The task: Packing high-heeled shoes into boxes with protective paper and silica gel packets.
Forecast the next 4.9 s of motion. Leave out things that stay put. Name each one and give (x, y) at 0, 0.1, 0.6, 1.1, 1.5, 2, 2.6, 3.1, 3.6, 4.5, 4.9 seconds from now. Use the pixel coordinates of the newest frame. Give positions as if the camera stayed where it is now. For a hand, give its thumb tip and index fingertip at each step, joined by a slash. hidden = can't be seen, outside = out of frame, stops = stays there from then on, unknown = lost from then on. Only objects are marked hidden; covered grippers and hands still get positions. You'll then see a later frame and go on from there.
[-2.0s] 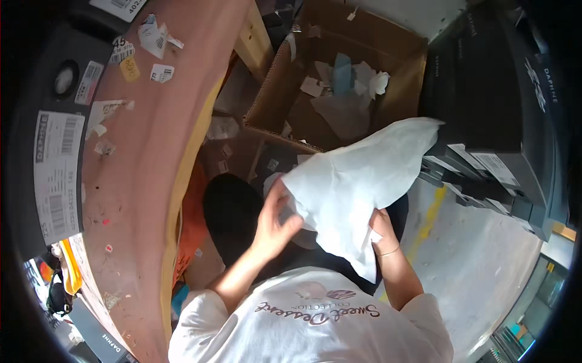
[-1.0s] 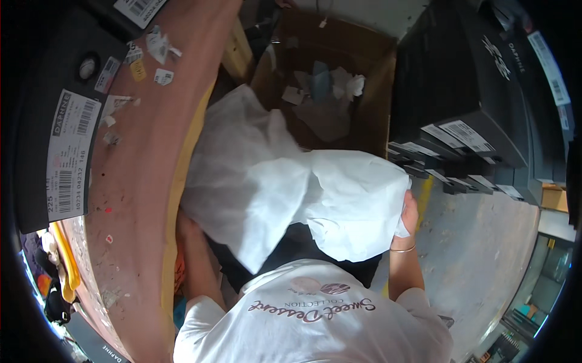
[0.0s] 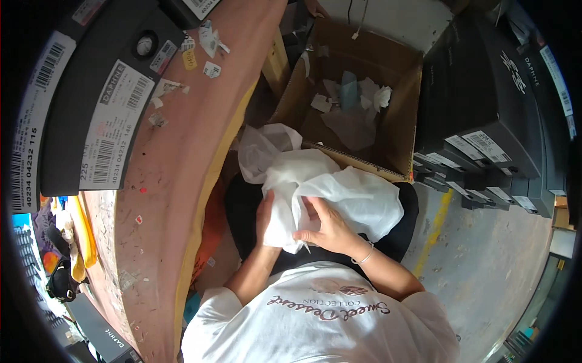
white protective paper sheet: (284, 181) (285, 175) (262, 177) (262, 172) (271, 179) (269, 233) (244, 214) (248, 214) (261, 214) (280, 225) (281, 225)
white protective paper sheet: (366, 201) (366, 201) (333, 189) (316, 172) (320, 168) (318, 116) (255, 109) (264, 107) (256, 103) stops
left hand: (273, 192)/(288, 188) (284, 196)/(291, 191) (272, 223)/(254, 190) (273, 198)/(270, 187) (310, 233)/(295, 208) (223, 236)/(221, 226) (232, 246)/(231, 238) (231, 238)/(230, 230) (234, 237)/(234, 229) (221, 154)/(212, 144) (220, 145)/(214, 143)
right hand: (298, 235)/(302, 197) (298, 257)/(297, 210) (382, 180)/(351, 172) (368, 177)/(345, 166) (357, 177)/(331, 163) (324, 153)/(309, 136) (208, 117)/(207, 112) (217, 129)/(215, 124) (242, 154)/(246, 147) (291, 216)/(285, 210) (298, 224)/(293, 213)

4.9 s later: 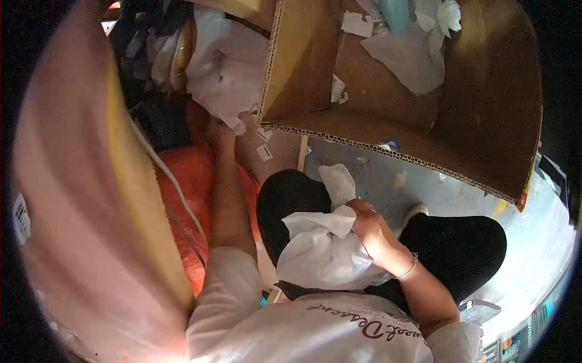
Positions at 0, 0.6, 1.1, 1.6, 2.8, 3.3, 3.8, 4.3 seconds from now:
white protective paper sheet: (323, 245) (325, 241) (327, 240) (328, 245) (324, 326) hidden hidden outside
left hand: (228, 113)/(221, 111) (213, 79)/(198, 60) (212, 78)/(200, 63) (232, 83)/(237, 87) (289, 278)/(301, 245) outside outside outside
right hand: (348, 230)/(339, 215) (343, 219)/(335, 211) (342, 221)/(338, 208) (335, 213)/(329, 205) (339, 239)/(342, 200) unknown

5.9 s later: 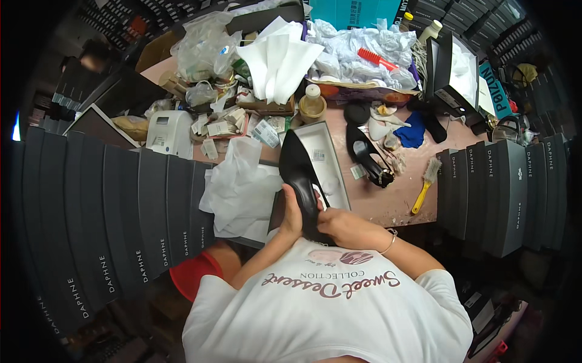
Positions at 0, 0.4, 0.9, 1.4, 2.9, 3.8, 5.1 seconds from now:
black high-heeled shoe: (300, 181) (301, 176) (287, 180) (274, 189) (275, 198) (271, 172) (270, 179)
black shoe-cleaning sponge: hidden hidden (323, 165) (351, 161) hidden (313, 185) (308, 182)
left hand: (285, 186)/(319, 187) (264, 169)/(310, 172) (276, 178)/(291, 169) (287, 180)/(299, 180) (271, 164)/(280, 159) (262, 169)/(275, 164) (281, 176)/(290, 173)
right hand: (324, 221)/(316, 215) (338, 209)/(329, 198) (328, 185)/(322, 158) (343, 175)/(342, 156) (299, 210)/(294, 207) (326, 196)/(316, 184) (318, 200)/(313, 190)

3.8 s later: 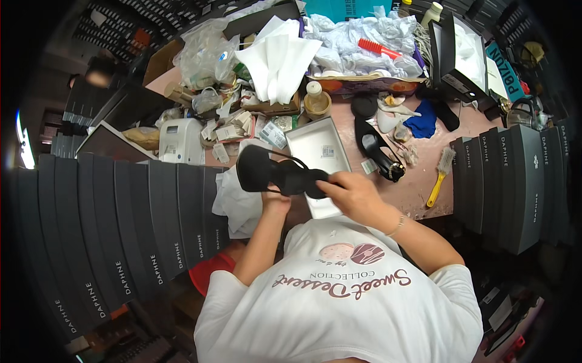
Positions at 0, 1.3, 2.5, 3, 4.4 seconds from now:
black high-heeled shoe: (277, 172) (275, 180) (242, 159) stops
black high-heeled shoe: (377, 151) (377, 151) (327, 167) (301, 180) (303, 189)
black shoe-cleaning sponge: (316, 184) (312, 183) (365, 188) (380, 183) (349, 199)
left hand: (270, 169)/(283, 164) (289, 176)/(298, 172) (325, 169)/(345, 173) (320, 187)/(334, 189) (295, 178)/(300, 167)
right hand: (333, 193)/(322, 182) (325, 198)/(320, 188) (359, 207)/(357, 182) (384, 183)/(382, 168) (352, 205)/(344, 197)

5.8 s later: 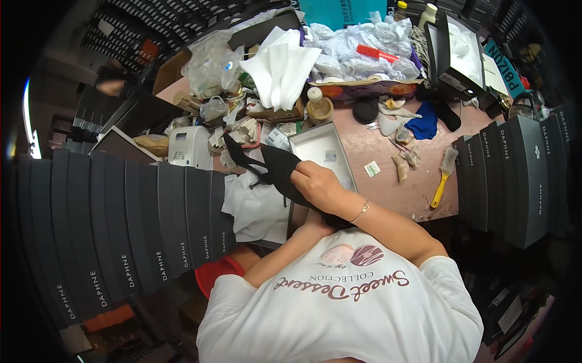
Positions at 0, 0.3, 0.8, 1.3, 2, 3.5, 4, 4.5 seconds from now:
black high-heeled shoe: (296, 184) (296, 186) (287, 181) (317, 191) (335, 184) (309, 194) (305, 197) (302, 169)
black shoe-cleaning sponge: hidden hidden (392, 180) (348, 206) (326, 153) (354, 113) (318, 183) (336, 209)
left hand: (320, 187)/(336, 185) (321, 194)/(335, 192) (311, 179)/(326, 189) (295, 191)/(302, 179) (341, 195)/(332, 170) (313, 193)/(323, 197) (314, 190)/(327, 191) (310, 162)/(318, 159)
right hand: (299, 186)/(292, 176) (327, 209)/(322, 205) (388, 186)/(385, 173) (342, 206)/(338, 207) (352, 152)/(344, 143) (363, 115)/(357, 101) (340, 177)/(331, 169) (329, 188)/(312, 174)

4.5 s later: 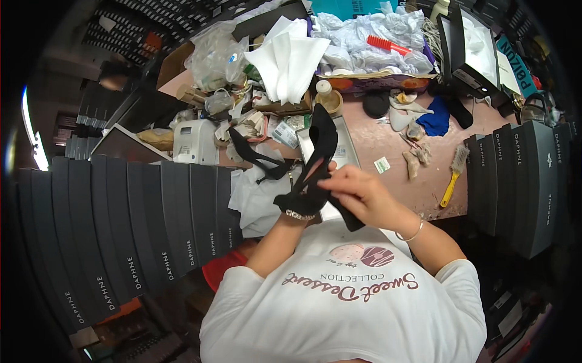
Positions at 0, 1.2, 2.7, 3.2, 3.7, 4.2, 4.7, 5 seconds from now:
black high-heeled shoe: (311, 165) (328, 175) (320, 191) (309, 183) (316, 184) (307, 187) (339, 179) (334, 185)
black shoe-cleaning sponge: (346, 211) (362, 200) (320, 158) (364, 186) (373, 157) (374, 164) stops
small crumpled white paper wad: (350, 183) (350, 183) (350, 183) (350, 183) (350, 183) (369, 177) (391, 170) hidden
left hand: (320, 158)/(328, 155) (310, 191)/(296, 159) (306, 166)/(328, 165) (294, 156)/(319, 151) (302, 154)/(325, 154) (295, 160)/(322, 156) (343, 200)/(353, 177) (318, 183)/(314, 161)
right hand: (339, 188)/(322, 173) (344, 193)/(340, 192) (323, 185)/(318, 172) (368, 185)/(364, 174) (367, 174)/(365, 163) (344, 187)/(342, 184) (388, 143)/(377, 138) (353, 204)/(353, 184)

